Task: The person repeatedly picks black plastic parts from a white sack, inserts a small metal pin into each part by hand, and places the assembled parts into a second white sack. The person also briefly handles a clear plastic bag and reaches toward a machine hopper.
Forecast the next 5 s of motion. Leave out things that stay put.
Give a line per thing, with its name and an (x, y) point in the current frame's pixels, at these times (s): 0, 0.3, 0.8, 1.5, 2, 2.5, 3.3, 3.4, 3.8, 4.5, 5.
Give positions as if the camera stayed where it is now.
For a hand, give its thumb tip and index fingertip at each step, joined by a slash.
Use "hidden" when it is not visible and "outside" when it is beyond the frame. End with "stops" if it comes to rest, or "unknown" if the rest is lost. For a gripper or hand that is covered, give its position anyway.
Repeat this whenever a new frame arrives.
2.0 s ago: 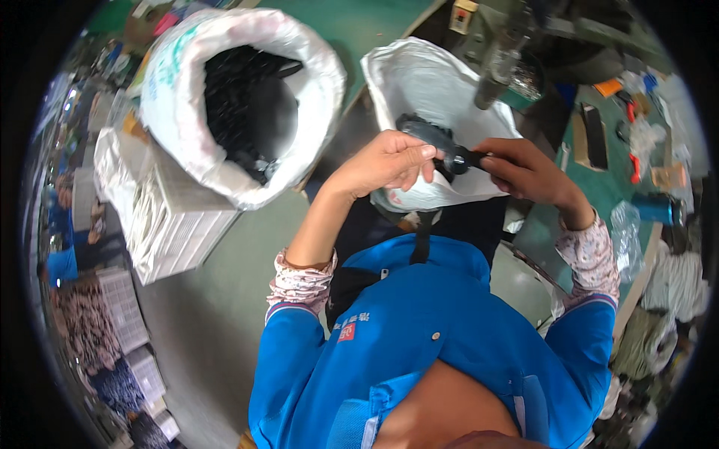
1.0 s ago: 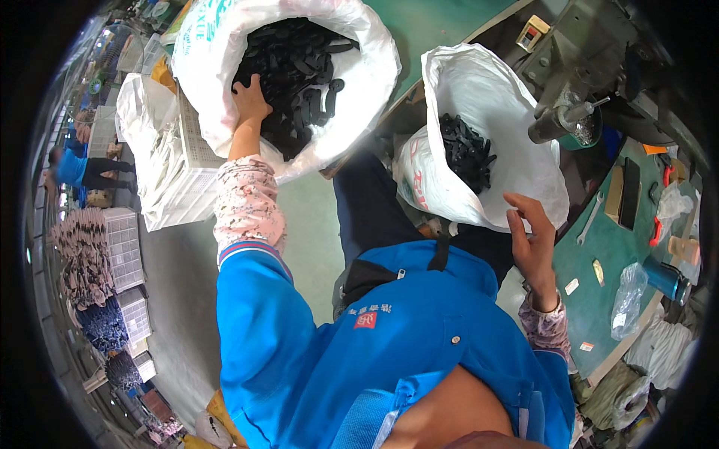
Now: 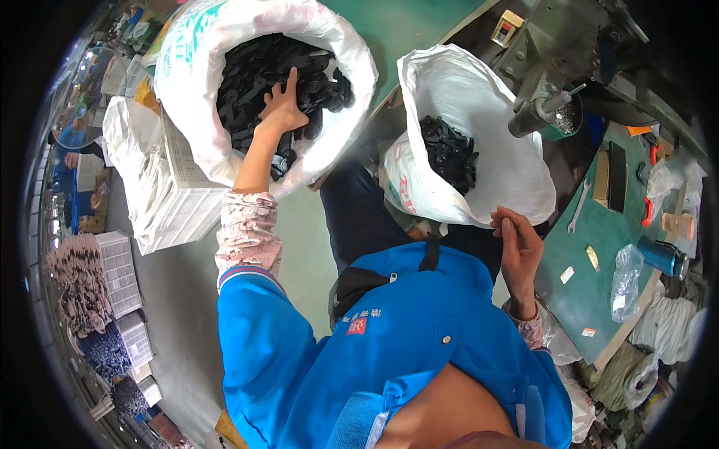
bunch of black plastic parts: hidden (305, 89) (294, 96) (329, 96) (326, 101) (347, 104) (452, 123) (455, 127) (453, 133) (348, 104) (312, 100)
black hinged plastic part: hidden hidden hidden hidden hidden (428, 122) (575, 83) (568, 71) (560, 82) hidden hidden
black hinged plastic part: hidden hidden hidden hidden hidden hidden hidden hidden (524, 157) (548, 156) (469, 158)
left hand: (295, 113)/(297, 74) (297, 99)/(297, 70) (273, 76)/(281, 74) (298, 85)/(313, 78) (298, 98)/(315, 88) (324, 101)/(341, 92) (443, 120)/(457, 97) (447, 122)/(460, 98) (455, 135)/(469, 107) (349, 104)/(362, 80) (293, 89)/(296, 88)
right hand: (506, 223)/(499, 210) (493, 225)/(488, 213) (492, 225)/(486, 213) (395, 169)/(371, 153) (362, 177)/(355, 164) (434, 129)/(429, 112) (588, 94)/(576, 74) (581, 82)/(569, 68) (531, 154)/(521, 150) (545, 155)/(533, 147) (470, 161)/(468, 156)

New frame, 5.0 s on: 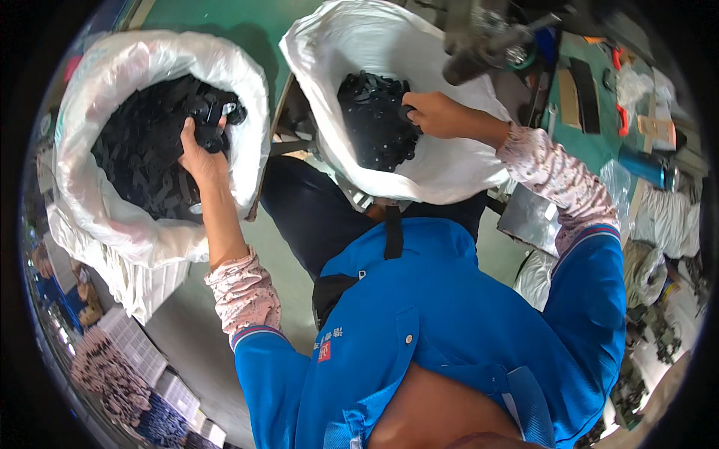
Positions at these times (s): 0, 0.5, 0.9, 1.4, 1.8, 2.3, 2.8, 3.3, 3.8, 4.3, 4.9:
bunch of black plastic parts: (213, 119) (208, 130) (205, 128) (207, 122) (202, 120) (381, 92) (401, 102) (414, 135) (431, 138) (419, 129) (421, 134)
black hinged plastic part: (408, 112) hidden hidden hidden (422, 97) (527, 7) (508, 14) hidden hidden hidden hidden
black hinged plastic part: hidden hidden hidden hidden hidden hidden (476, 116) (582, 125) (522, 129) (505, 149) (526, 114)
left hand: (189, 120)/(192, 115) (192, 129)/(195, 123) (191, 131)/(195, 123) (203, 111)/(185, 112) (172, 125)/(178, 114) (419, 112)/(418, 85) (438, 120)/(435, 83) (430, 167)/(447, 119) (459, 174)/(468, 132) (460, 151)/(462, 107) (448, 152)/(448, 102)
right hand: (410, 116)/(406, 109) (408, 119)/(412, 117) (408, 128)/(416, 120) (385, 92)/(382, 85) (435, 98)/(424, 83) (546, 16)/(525, 10) (502, 101)/(479, 89) (552, 115)/(550, 92) (518, 121)/(502, 98) (499, 133)/(482, 108) (531, 113)/(514, 80)

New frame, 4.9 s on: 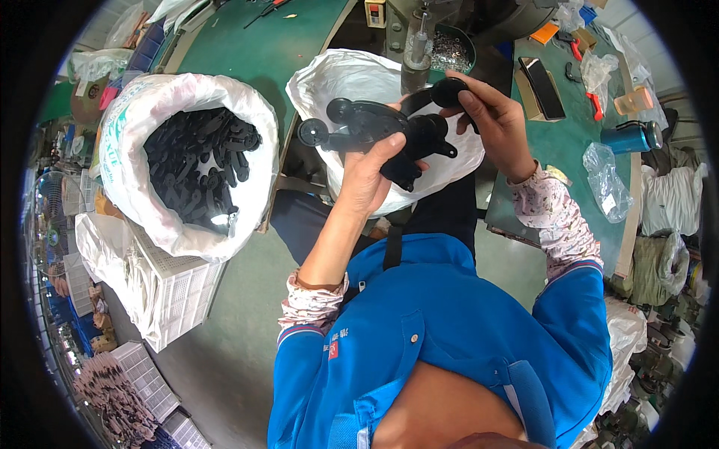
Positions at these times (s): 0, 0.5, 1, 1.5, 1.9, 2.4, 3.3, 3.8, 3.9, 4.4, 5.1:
bunch of black plastic parts: (382, 132) (389, 139) (397, 144) (414, 176) (412, 173) (406, 162) (380, 148) (379, 149) (377, 145) (380, 136) (399, 144)
black hinged plastic part: (448, 92) (428, 20) (420, 28) (417, 25) hidden hidden hidden hidden hidden hidden hidden
black hinged plastic part: hidden hidden (390, 108) (412, 112) (443, 59) (418, 29) hidden hidden hidden hidden hidden
black hinged plastic part: hidden hidden hidden hidden hidden hidden (444, 122) (453, 95) (458, 55) (421, 28) hidden
left hand: (400, 138)/(401, 109) (415, 150)/(415, 124) (425, 162)/(427, 137) (434, 189)/(438, 163) (426, 178)/(434, 155) (419, 169)/(436, 142) (375, 141)/(383, 123) (362, 132)/(383, 122) (364, 133)/(377, 118) (385, 127)/(383, 112) (411, 143)/(408, 128)
right hand: (462, 96)/(446, 79) (444, 1)/(436, 16) (437, 37)/(426, 30) (424, 117)/(405, 99) (456, 72)/(438, 40) (433, 30)/(420, 32) (456, 133)/(438, 117) (465, 105)/(452, 79) (475, 61)/(463, 40) (438, 25)/(430, 24) (441, 100)/(438, 96)

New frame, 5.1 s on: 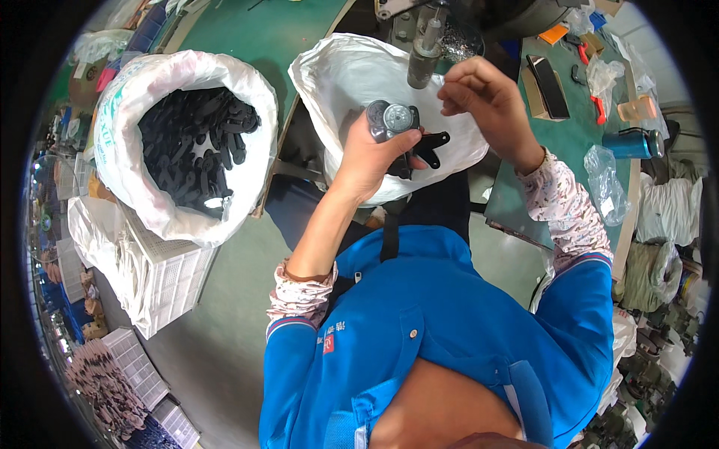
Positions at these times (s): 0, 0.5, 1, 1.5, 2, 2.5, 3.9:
bunch of black plastic parts: (402, 132) (274, 117) (240, 135) (238, 136) (235, 136) (233, 131) (388, 111)
black hinged plastic part: hidden hidden hidden hidden hidden (379, 104) (429, 18)
left hand: (415, 132)/(412, 117) (264, 105)/(266, 97) (221, 124)/(227, 125) (221, 127)/(229, 129) (224, 127)/(229, 129) (214, 125)/(222, 120) (388, 94)/(396, 93)
right hand: (449, 91)/(446, 85) (439, 116)/(434, 119) (419, 149)/(414, 148) (431, 170)/(424, 167) (429, 179)/(429, 176) (385, 105)/(381, 107) (430, 130)/(408, 118)

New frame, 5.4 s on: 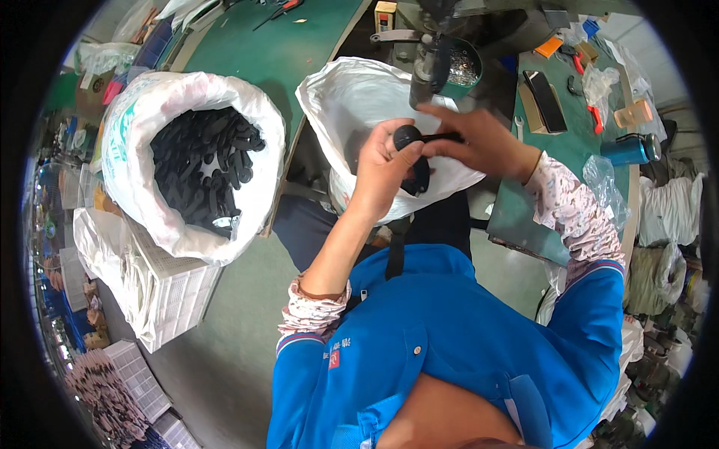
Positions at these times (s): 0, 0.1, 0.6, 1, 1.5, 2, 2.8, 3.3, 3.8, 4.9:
black hinged plastic part: (409, 138) (423, 131) (427, 129) (444, 33) (436, 47) (410, 93) hidden hidden hidden hidden
left hand: (417, 142)/(411, 126) (415, 140)/(415, 127) (430, 155)/(415, 109) (424, 153)/(421, 123) (412, 150)/(417, 134) (377, 126)/(386, 107) (254, 131)/(212, 131) (258, 137)/(229, 120) (251, 153)/(232, 126) (199, 158)/(179, 154)
right hand: (434, 138)/(426, 108) (441, 152)/(429, 131) (439, 135)/(429, 115) (462, 37)/(445, 24) (462, 52)/(450, 51) (441, 99)/(431, 113) (454, 174)/(447, 156) (444, 196)/(437, 187) (441, 200)/(433, 191) (427, 203)/(418, 195)

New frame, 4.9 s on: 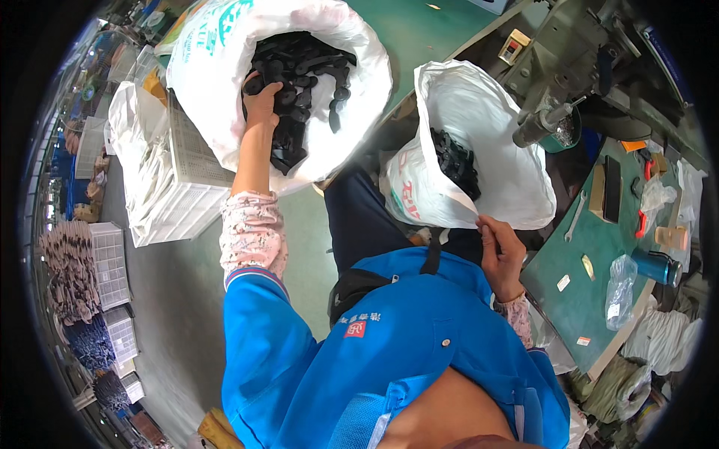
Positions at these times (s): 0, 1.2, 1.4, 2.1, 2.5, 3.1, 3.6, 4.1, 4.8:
bunch of black plastic parts: (267, 90) (449, 123) (463, 139) (476, 146) (328, 104) (308, 106) (306, 112) (327, 104) (480, 151)
black hinged plastic part: hidden (483, 185) (528, 182) (506, 162) (521, 173) hidden hidden (537, 139) (566, 90)
left hand: (281, 83)/(261, 70) (466, 125)/(437, 91) (478, 146)/(463, 108) (492, 158)/(480, 120) (338, 97)/(318, 83) (315, 105)/(299, 94) (314, 106)/(297, 100) (337, 92)/(323, 81) (496, 160)/(487, 124)
right hand: (487, 229)/(483, 217) (472, 198)/(466, 185) (520, 186)/(528, 169) (505, 177)/(512, 150) (532, 166)/(509, 169) (467, 189)/(469, 189) (462, 171)/(461, 165) (546, 149)/(540, 129) (549, 148)/(533, 144)

